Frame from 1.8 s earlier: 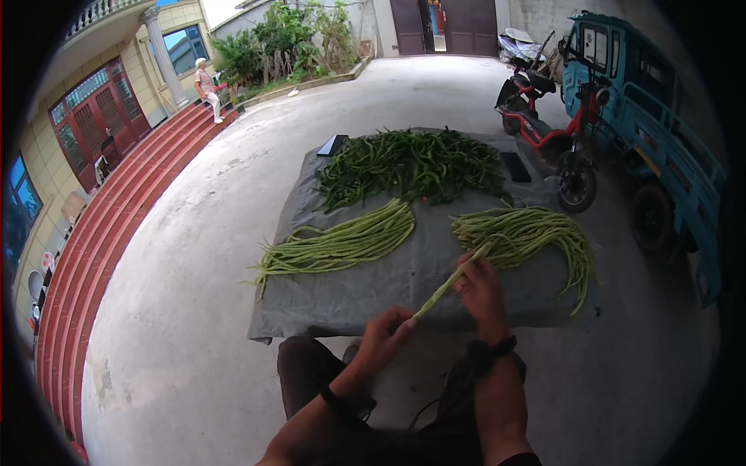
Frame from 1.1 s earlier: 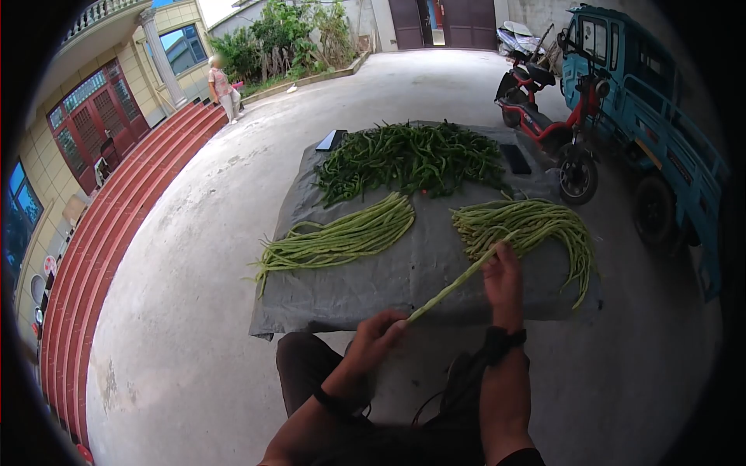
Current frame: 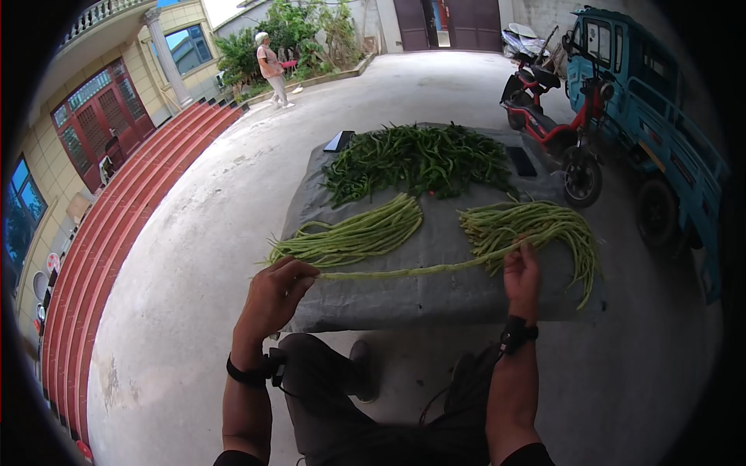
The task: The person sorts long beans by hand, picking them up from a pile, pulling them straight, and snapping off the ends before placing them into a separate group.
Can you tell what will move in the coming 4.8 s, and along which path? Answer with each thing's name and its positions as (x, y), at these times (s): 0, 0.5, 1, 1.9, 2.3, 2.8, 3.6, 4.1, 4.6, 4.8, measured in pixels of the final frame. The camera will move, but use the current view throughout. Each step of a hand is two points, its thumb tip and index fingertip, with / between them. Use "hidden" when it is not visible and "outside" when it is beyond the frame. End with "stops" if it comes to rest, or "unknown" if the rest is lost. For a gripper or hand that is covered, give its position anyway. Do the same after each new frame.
long green bean: (414, 271) (378, 254) (355, 253) (355, 258) (362, 257) (362, 257) hidden hidden hidden hidden
short green bean: hidden hidden hidden hidden hidden hidden (509, 231) (508, 230) (511, 212) (488, 192)
left hand: (309, 280)/(312, 274) (253, 251)/(254, 245) (252, 261)/(254, 260) (267, 251)/(269, 248) (294, 246)/(294, 246) (356, 248)/(356, 246) (383, 247)/(383, 246) (386, 246)/(387, 243) (389, 246)/(390, 243) (394, 245)/(396, 243)
right hand: (527, 243)/(524, 234) (481, 239)/(478, 230) (435, 218)/(431, 214) (430, 212)/(433, 208) (437, 216)/(441, 204) (436, 221)/(439, 206) (546, 225)/(546, 223) (519, 233)/(523, 228) (522, 217)/(523, 218) (505, 206)/(508, 204)

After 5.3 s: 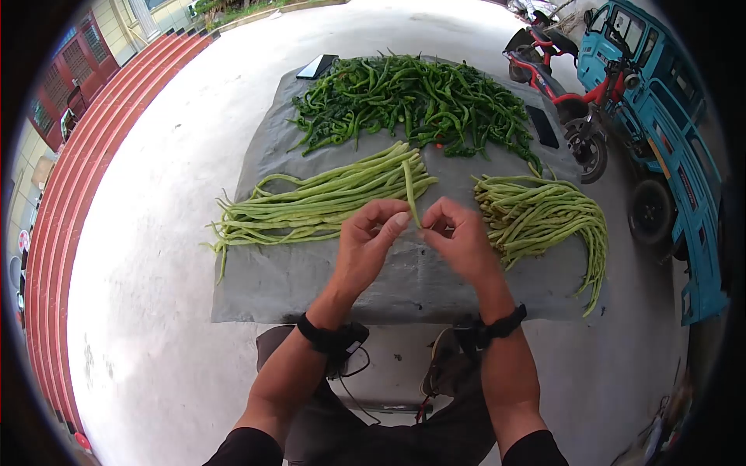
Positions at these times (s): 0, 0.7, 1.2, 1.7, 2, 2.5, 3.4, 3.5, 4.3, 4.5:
short green bean: (410, 193) (421, 208) (424, 212) (410, 210) (408, 207) (359, 184) (374, 182) hidden hidden hidden
left hand: (403, 217)/(406, 207) (402, 234)/(399, 226) (402, 231)/(401, 221) (389, 222)/(391, 213) (387, 220)/(388, 212) (347, 182)/(349, 177) (363, 181)/(364, 175) (358, 179)/(359, 175) (372, 188)/(371, 185) (378, 192)/(376, 190)
right hand: (421, 234)/(428, 226) (418, 217)/(418, 210) (428, 212)/(426, 207) (437, 201)/(432, 197) (443, 198)/(438, 191) (459, 198)/(456, 195) (475, 198)/(472, 198) (481, 196)/(477, 194) (573, 208)/(573, 208) (544, 217)/(543, 210)

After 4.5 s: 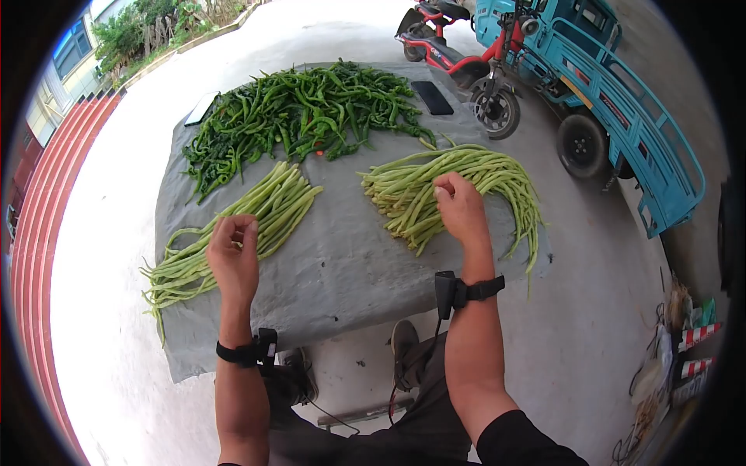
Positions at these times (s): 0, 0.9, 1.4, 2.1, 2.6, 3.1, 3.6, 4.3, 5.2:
long yellowish-green bean: hidden (459, 174) (409, 195) (331, 235) (333, 234) (337, 228) (334, 216) (329, 213) (318, 216)
left hand: (253, 224)/(252, 223) (258, 227)/(257, 226) (286, 240)/(285, 229) (315, 256)/(315, 243) (311, 254)/(316, 249) (299, 250)/(306, 246) (275, 245)/(276, 242) (257, 253)/(251, 244) (246, 257)/(236, 248)
right hand: (442, 189)/(440, 183) (413, 195)/(403, 189) (322, 242)/(318, 228) (325, 197)/(316, 184) (315, 209)/(311, 208) (426, 146)/(416, 143) (476, 147)/(465, 142) (466, 151)/(454, 143) (450, 151)/(437, 144)

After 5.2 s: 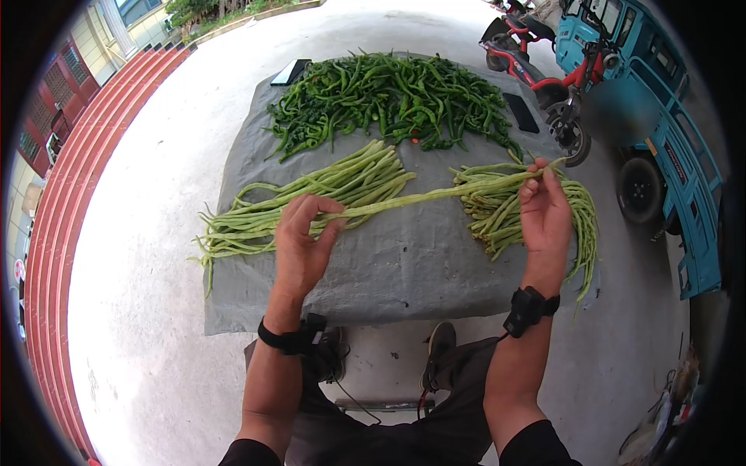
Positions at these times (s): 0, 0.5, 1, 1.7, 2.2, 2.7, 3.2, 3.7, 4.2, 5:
long yellowish-green bean: (402, 202) (368, 199) (327, 204) (313, 220) (318, 219) (318, 219) (318, 219) hidden hidden hidden
left hand: (340, 224)/(334, 212) (284, 212)/(284, 204) (243, 223)/(243, 216) (232, 226)/(228, 212) (236, 224)/(231, 214) (260, 213)/(258, 208) (282, 210)/(280, 204) (294, 208)/(293, 203) stops
right hand: (550, 170)/(539, 160) (497, 163)/(488, 157) (420, 167)/(418, 168) (402, 172)/(401, 171) (410, 174)/(412, 169) (455, 170)/(455, 167) (511, 196)/(514, 196) (530, 207)/(529, 204) (514, 208)/(517, 207) (536, 205)/(535, 203)

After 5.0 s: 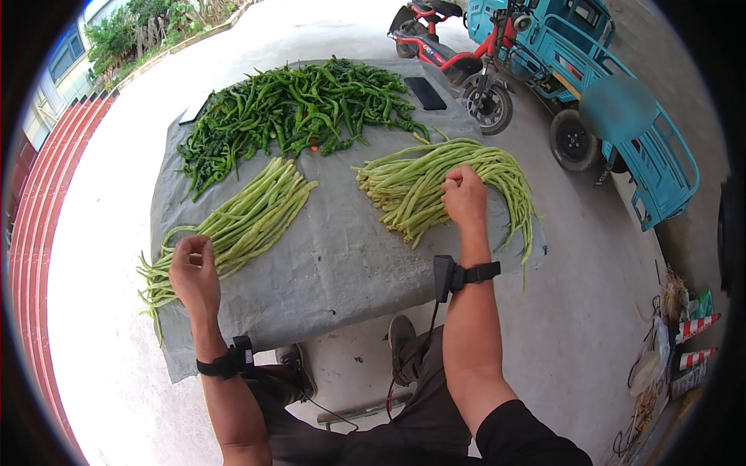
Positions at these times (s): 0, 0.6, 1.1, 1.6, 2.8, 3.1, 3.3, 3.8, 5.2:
long pale green bean: hidden (470, 171) (466, 171) (463, 169) (318, 199) (310, 205) (309, 207) (273, 236) (291, 255)
left hand: (207, 244)/(205, 240) (206, 245)/(205, 240) (209, 244)/(207, 240) (214, 243)/(212, 238) (261, 254)/(250, 242) (263, 253)/(255, 250) (265, 253)/(255, 249) (249, 255)/(262, 237) (279, 260)/(289, 259)
right hand: (449, 182)/(449, 179) (422, 189)/(431, 190) (412, 193)/(425, 186) (403, 170)/(403, 162) (282, 247)/(276, 226) (276, 256)/(272, 237) (273, 258)/(273, 245) (257, 253)/(263, 246) (336, 169)/(329, 173)

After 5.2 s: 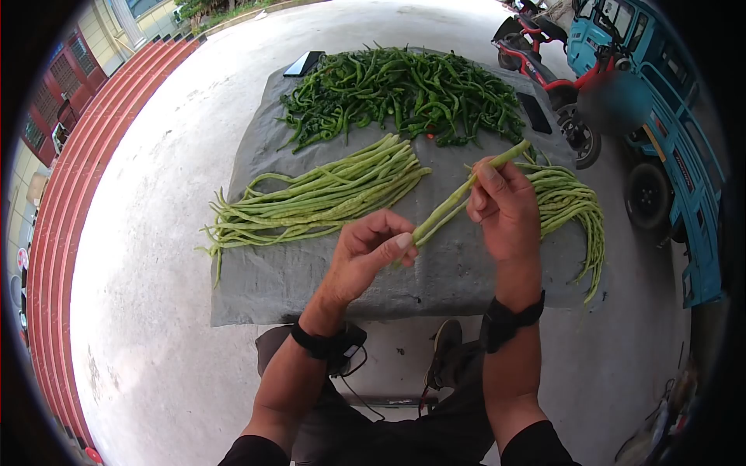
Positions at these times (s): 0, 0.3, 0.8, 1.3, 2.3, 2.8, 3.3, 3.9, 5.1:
long pale green bean: (420, 234) (420, 235) (423, 230) (426, 224) (419, 197) (408, 187) (386, 191) (373, 194) (382, 197)
left hand: (406, 236)/(412, 237) (409, 238)/(414, 236) (402, 236)/(410, 237) (390, 232)/(392, 233) (336, 220)/(331, 212) (300, 207)/(300, 197) (268, 206)/(269, 199) (264, 212)/(264, 207) (281, 205)/(282, 212)
right hand: (488, 166)/(477, 167) (519, 160)/(508, 161) (545, 161)/(537, 158) (575, 173)/(569, 168) (570, 173)/(565, 174) (546, 165)/(544, 172) (505, 161)/(502, 167) (490, 159)/(485, 163) (517, 159)/(508, 159)

